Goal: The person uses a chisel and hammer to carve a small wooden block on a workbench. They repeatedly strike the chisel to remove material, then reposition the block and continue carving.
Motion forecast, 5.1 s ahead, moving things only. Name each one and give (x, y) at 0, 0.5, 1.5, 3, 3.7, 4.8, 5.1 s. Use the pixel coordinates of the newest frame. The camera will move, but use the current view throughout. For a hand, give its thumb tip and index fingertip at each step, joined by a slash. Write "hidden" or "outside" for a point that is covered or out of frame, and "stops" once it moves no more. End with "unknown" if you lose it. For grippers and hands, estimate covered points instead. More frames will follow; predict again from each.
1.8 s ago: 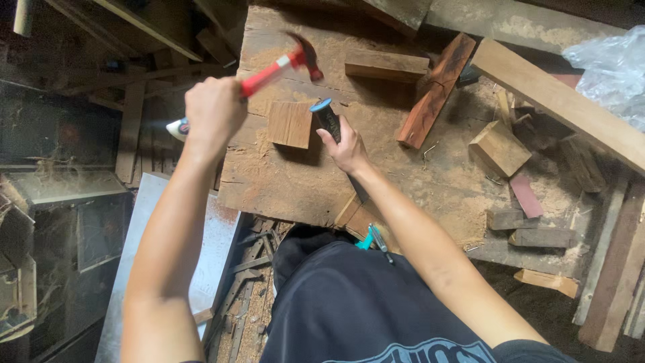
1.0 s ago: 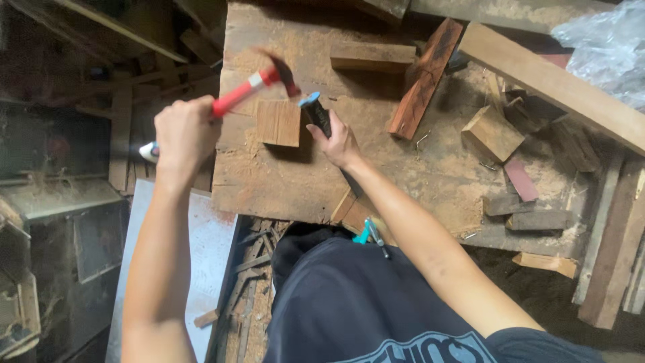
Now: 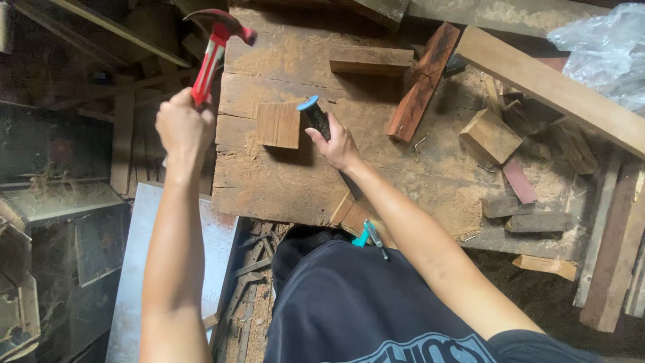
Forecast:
red claw hammer: (206, 75) (247, 105) (223, 71) (240, 98) (225, 109) (285, 155) (311, 168)
chisel with black handle and blue cap: (330, 145) (331, 144) (337, 144) (327, 144) (326, 144) (393, 136) (407, 147)
left hand: (203, 103)/(206, 97) (240, 120)/(235, 117) (213, 89)/(210, 88) (239, 120)/(232, 121) (228, 133)/(222, 134) (290, 179)/(283, 186) (311, 191)/(303, 193)
right hand: (308, 129)/(320, 124) (309, 129)/(320, 122) (313, 128)/(324, 123) (304, 127)/(316, 121) (302, 125)/(315, 122) (396, 106)/(402, 113) (417, 113)/(421, 118)

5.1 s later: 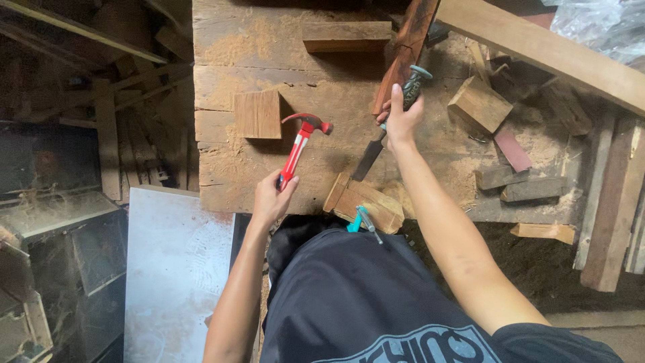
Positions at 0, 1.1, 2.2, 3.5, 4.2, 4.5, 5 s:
red claw hammer: (295, 154) (309, 171) stops
chisel with black handle and blue cap: (391, 122) (398, 116) (387, 110) (384, 111) (375, 112) (380, 110) (374, 113)
left hand: (297, 178)/(290, 181) (317, 194)/(311, 197) stops
right hand: (397, 85)/(403, 90) (398, 77)/(403, 83) (377, 73)/(384, 76) (376, 72)/(382, 77) (358, 78)/(366, 82) (369, 72)/(373, 77) (360, 75)/(367, 82)

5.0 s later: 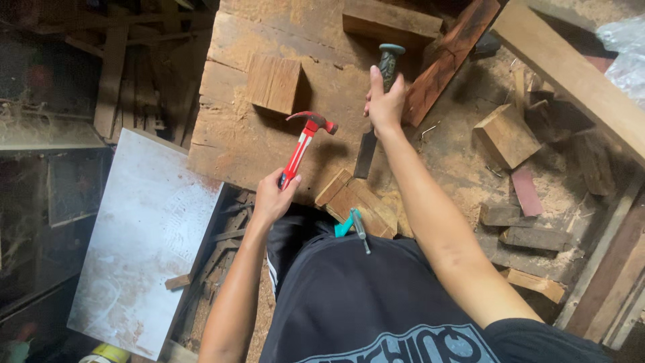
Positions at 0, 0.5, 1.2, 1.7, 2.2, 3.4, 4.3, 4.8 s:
red claw hammer: (298, 151) (305, 113) outside outside outside outside outside outside
left hand: (299, 177)/(291, 178) (303, 141)/(294, 142) outside/(329, 1) outside outside outside outside outside
right hand: (374, 67)/(380, 77) (387, 71)/(393, 82) (384, 74)/(389, 83) (382, 73)/(390, 82) (381, 72)/(387, 81) (384, 73)/(392, 77) (378, 74)/(387, 76) (384, 72)/(390, 79)

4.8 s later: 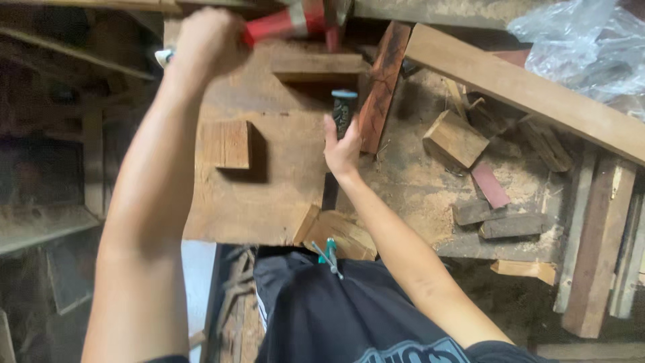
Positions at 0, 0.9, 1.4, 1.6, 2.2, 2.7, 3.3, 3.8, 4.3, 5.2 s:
red claw hammer: (272, 27) (248, 14) (277, 40) (256, 47) (227, 121) (231, 121) (286, 121) (289, 144) (296, 146) (299, 155)
chisel with black handle and blue cap: (338, 147) (334, 147) (336, 145) (335, 146) (335, 143) (340, 146) (360, 151) (369, 160) (374, 165) (388, 170)
left hand: (240, 38)/(241, 39) (253, 21)/(255, 18) (248, 47)/(251, 45) (242, 64)/(244, 55) (231, 140)/(225, 143) (233, 139)/(228, 141) (301, 143)/(296, 148) (301, 169)/(290, 162) (327, 200)/(289, 153) (322, 198)/(283, 151)
right hand: (327, 116)/(336, 118) (321, 116)/(331, 115) (323, 115)/(332, 119) (324, 110)/(334, 115) (327, 107)/(337, 113) (336, 110)/(347, 113) (370, 120)/(370, 121) (373, 131)/(373, 133) (377, 136)/(377, 138) (406, 141)/(395, 149)

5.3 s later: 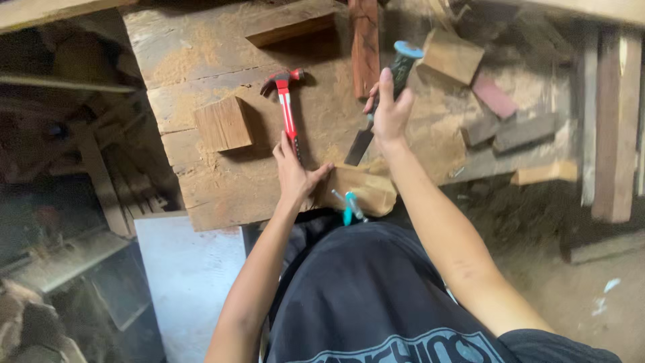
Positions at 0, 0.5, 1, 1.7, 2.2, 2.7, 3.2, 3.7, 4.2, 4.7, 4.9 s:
red claw hammer: (288, 119) (288, 119) (288, 119) (288, 119) (304, 124) (292, 121) (259, 112) (204, 51) (197, 44) (185, 36) (176, 29)
chisel with black handle and blue cap: (380, 107) (365, 101) (343, 98) (324, 106) (325, 107) (327, 107) (314, 105) (312, 105) (309, 102) stops
left hand: (331, 164)/(281, 130) (333, 174)/(314, 157) (330, 174)/(327, 165) (329, 174)/(325, 162) (318, 168)/(310, 155) (300, 138)/(285, 135) (268, 121)/(266, 134) (213, 54)/(187, 53) (213, 54)/(184, 48) (201, 44)/(169, 44) (201, 42)/(166, 42)
right hand: (387, 70)/(379, 86) (362, 66)/(359, 73) (333, 63)/(330, 74) (303, 76)/(304, 86) (301, 76)/(308, 87) (308, 74)/(313, 84) (295, 79)/(302, 93) (290, 84)/(296, 82) (284, 83)/(293, 87) (281, 83)/(288, 87) (277, 84)/(287, 86)

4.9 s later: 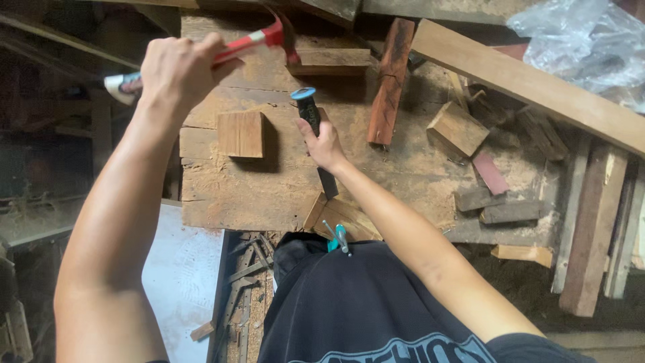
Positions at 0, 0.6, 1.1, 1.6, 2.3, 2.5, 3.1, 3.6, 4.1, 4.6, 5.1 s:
red claw hammer: (220, 53) (224, 64) (212, 42) (205, 42) (238, 109) (246, 122) (236, 119) (219, 83) (225, 56) (224, 76) (219, 50)
left hand: (240, 71)/(209, 64) (241, 70)/(213, 68) (232, 59)/(209, 63) (223, 48)/(201, 43) (245, 136)/(237, 119) (256, 156)/(247, 138) (247, 150)/(235, 148) (229, 132)/(222, 127) (218, 89)/(206, 103) (189, 91)/(183, 98) (206, 70)/(199, 86)

